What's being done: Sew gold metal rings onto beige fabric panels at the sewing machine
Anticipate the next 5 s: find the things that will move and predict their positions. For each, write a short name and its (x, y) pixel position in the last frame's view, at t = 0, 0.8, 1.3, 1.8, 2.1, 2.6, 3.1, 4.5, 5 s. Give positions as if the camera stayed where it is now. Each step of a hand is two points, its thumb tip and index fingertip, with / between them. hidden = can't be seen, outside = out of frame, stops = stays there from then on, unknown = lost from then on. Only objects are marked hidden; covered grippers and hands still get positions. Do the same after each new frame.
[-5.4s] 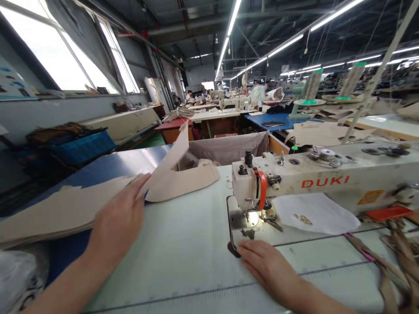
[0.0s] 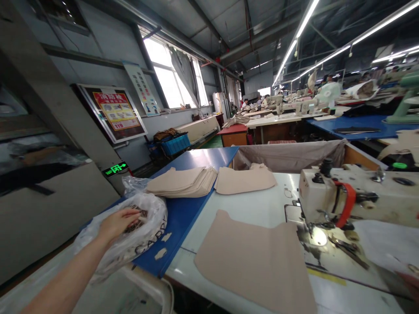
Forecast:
gold metal ring: hidden (405, 254) (399, 256) (392, 259) (355, 270) (343, 285) (325, 282) (321, 283) (327, 289)
small beige fabric strip: hidden hidden hidden (306, 253) (342, 266) (345, 286) (317, 277) (323, 286) (323, 287)

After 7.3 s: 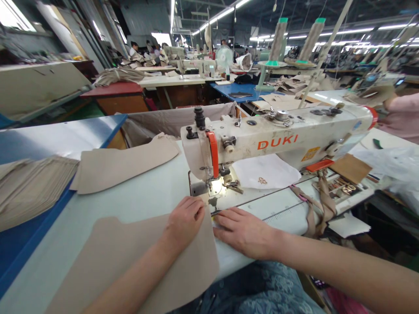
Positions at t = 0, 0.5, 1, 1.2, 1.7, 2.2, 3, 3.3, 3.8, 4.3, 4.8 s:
beige fabric panel: (134, 261) (136, 257) (137, 257) (138, 257) (138, 256) (138, 257) (137, 259) (137, 261) (147, 246) (152, 233) (153, 232)
left hand: (202, 205)/(206, 210) (204, 206)/(207, 210) (206, 205)/(208, 210) (206, 206)/(209, 210) (206, 205)/(208, 210) (206, 205)/(209, 210) (203, 206)/(207, 208) (206, 208)/(208, 212) (210, 199)/(211, 203) (209, 189)/(212, 193) (208, 188)/(211, 191)
right hand: (221, 243)/(214, 235) (209, 230)/(210, 231) (208, 230)/(209, 231) (209, 230)/(209, 231) (209, 230)/(209, 231) (210, 225)/(206, 219) (208, 223)/(208, 220) (208, 224)/(209, 222) (212, 211)/(213, 210) (212, 201)/(212, 201) (213, 200)/(212, 200)

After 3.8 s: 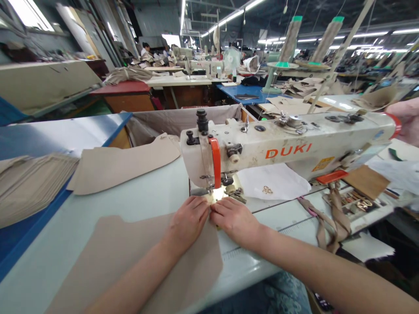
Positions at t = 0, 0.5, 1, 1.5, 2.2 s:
beige fabric panel: (139, 259) (146, 244) (147, 243) (145, 252) (146, 250)
left hand: (211, 208)/(211, 212) (209, 197)/(213, 200) (209, 195)/(212, 198) (208, 201)/(212, 197) (208, 203)/(212, 198)
right hand: (212, 220)/(213, 219) (213, 209)/(213, 209) (214, 209)/(212, 208) (214, 216)/(213, 213) (215, 214)/(213, 212)

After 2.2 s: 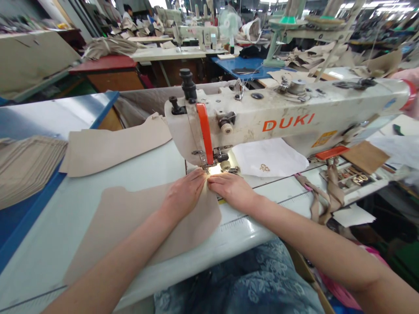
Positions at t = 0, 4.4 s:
beige fabric panel: (144, 225) (107, 148)
left hand: (204, 181)/(208, 177) outside
right hand: (211, 192)/(210, 190) (205, 215)/(199, 214)

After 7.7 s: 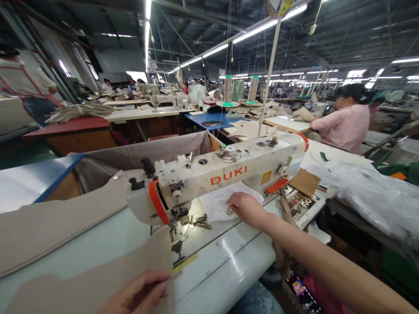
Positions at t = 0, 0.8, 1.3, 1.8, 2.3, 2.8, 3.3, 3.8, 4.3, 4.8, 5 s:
gold metal ring: (230, 210) (228, 207) (188, 273) (180, 277) (173, 286) (168, 299) outside outside outside (169, 312) (171, 313)
small beige fabric strip: hidden hidden (178, 283) (172, 285) (171, 289) (158, 308) outside outside outside outside outside
right hand: (230, 210)/(225, 211) (230, 207)/(228, 209) (186, 282)/(187, 275) (177, 286)/(179, 277) (178, 283)/(169, 286) (160, 303)/(173, 296) outside outside outside outside outside

